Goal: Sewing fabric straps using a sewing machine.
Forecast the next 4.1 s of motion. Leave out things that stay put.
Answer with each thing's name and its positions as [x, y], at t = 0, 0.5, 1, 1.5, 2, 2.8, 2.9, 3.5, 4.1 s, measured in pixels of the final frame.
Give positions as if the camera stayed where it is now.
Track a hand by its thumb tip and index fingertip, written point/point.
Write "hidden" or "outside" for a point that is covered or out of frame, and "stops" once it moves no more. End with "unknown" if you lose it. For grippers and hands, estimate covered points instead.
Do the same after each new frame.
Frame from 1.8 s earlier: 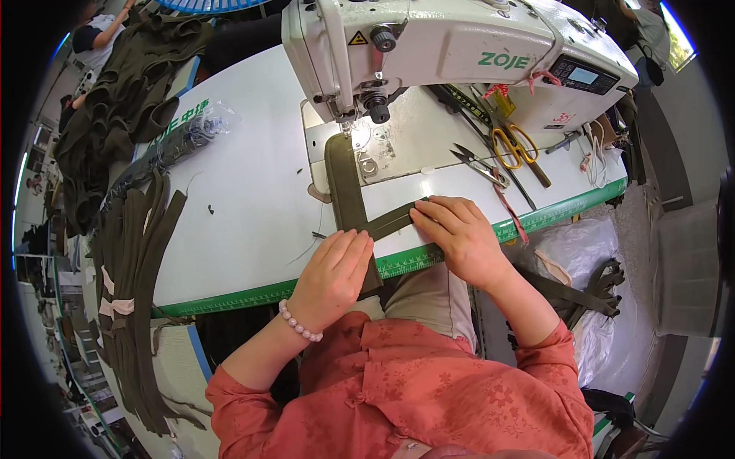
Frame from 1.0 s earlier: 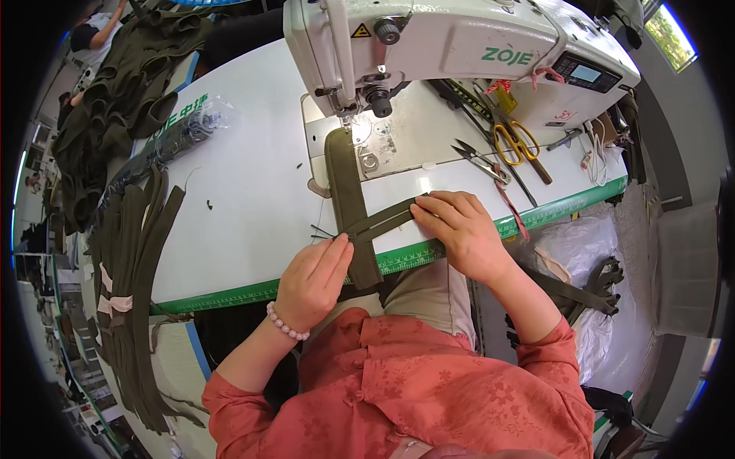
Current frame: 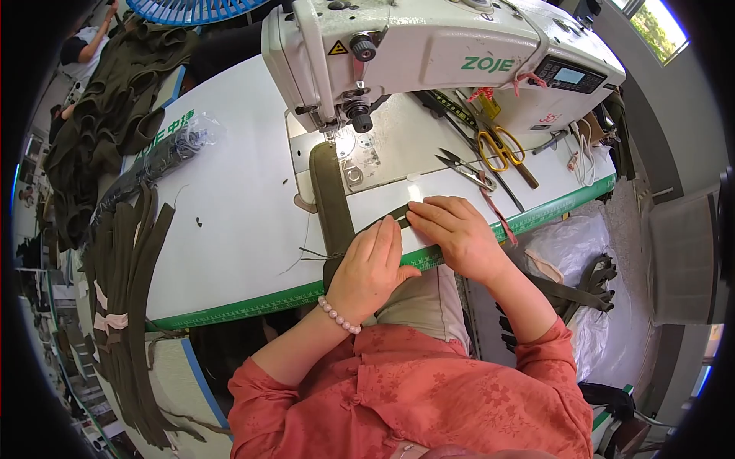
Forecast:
small white tailor's chalk: [413, 177] [413, 177] [413, 179] [417, 190] [421, 201] [412, 216] [412, 216] [422, 215] [409, 216]
right hand: [438, 237]/[418, 215] [436, 234]/[417, 213] [421, 190]/[415, 173] [414, 181]/[413, 173] [432, 204]/[427, 200] [421, 220]/[416, 211] [421, 220]/[416, 211] [424, 220]/[427, 215] [415, 218]/[419, 213]

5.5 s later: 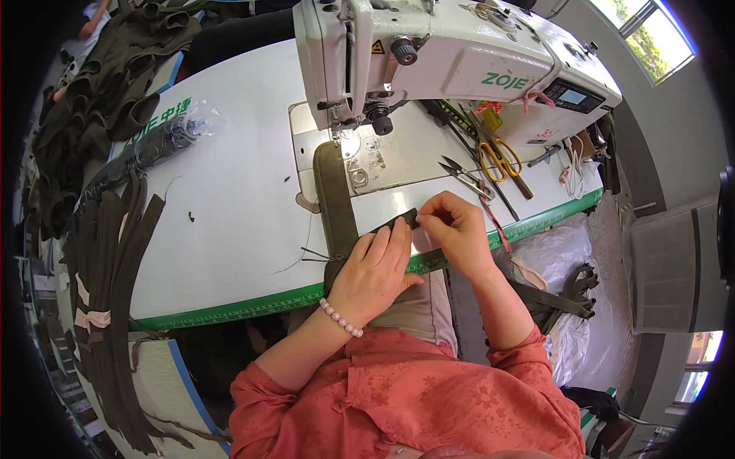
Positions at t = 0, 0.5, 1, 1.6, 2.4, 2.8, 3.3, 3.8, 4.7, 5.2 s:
dark olive zipper: [367, 235] [373, 241] [388, 288] [370, 303] [365, 292] [362, 299] [363, 308] [365, 309] [370, 310] [372, 310]
small white tailor's chalk: [419, 219] [436, 200] stops
left hand: [415, 275]/[405, 231] [393, 250]/[395, 236] [397, 291]/[392, 270] [372, 287]/[376, 278] [355, 267]/[363, 264] [359, 271]/[363, 266] [371, 280]/[372, 270] [371, 276]/[371, 274] [374, 276]/[371, 271] [377, 278]/[377, 272]
right hand: [424, 216]/[426, 213] [414, 269]/[421, 250] [378, 292]/[373, 280] [362, 316]/[356, 310] [386, 266]/[379, 271] [428, 247]/[430, 247] [394, 256]/[389, 250] [393, 276]/[393, 267] [395, 274]/[386, 267] [397, 270]/[390, 267]

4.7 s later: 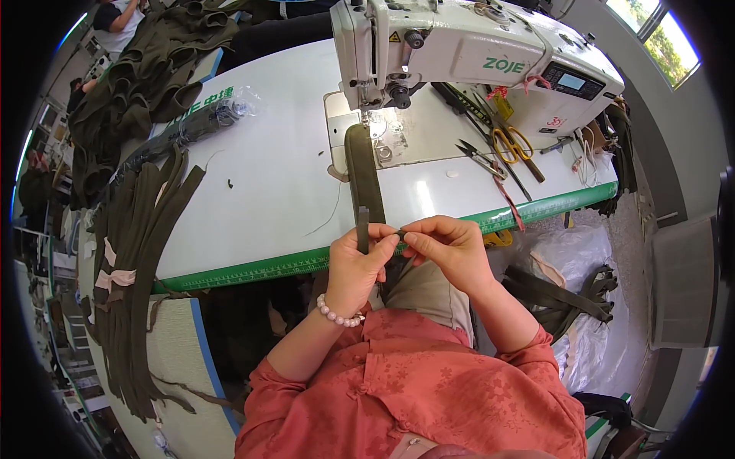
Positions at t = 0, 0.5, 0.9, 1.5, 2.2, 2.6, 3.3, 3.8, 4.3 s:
dark olive zipper: [388, 270] [390, 270] [392, 270] [394, 267] [393, 271] [388, 271] [384, 269] [370, 216] [375, 207]
left hand: [393, 238]/[391, 234] [396, 239]/[397, 235] [397, 242]/[396, 237] [400, 247]/[402, 241] [399, 247]/[400, 240] [392, 236]/[392, 230] [388, 230]/[388, 223] [370, 165]/[366, 160] [360, 165]/[359, 155]
right hand: [412, 235]/[405, 230] [414, 232]/[408, 231] [417, 231]/[413, 238] [418, 240]/[417, 247] [415, 244]/[419, 253] [412, 238]/[410, 233] [402, 230]/[401, 232] [380, 153]/[379, 156] [376, 145]/[382, 147]

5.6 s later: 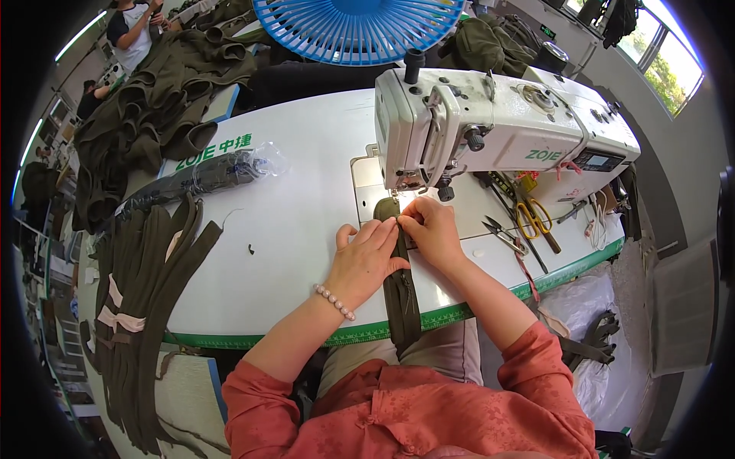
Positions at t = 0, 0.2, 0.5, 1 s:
right hand: [404, 217]/[409, 220] [406, 219]/[408, 219] [414, 229]/[404, 220] [412, 227]/[403, 217]

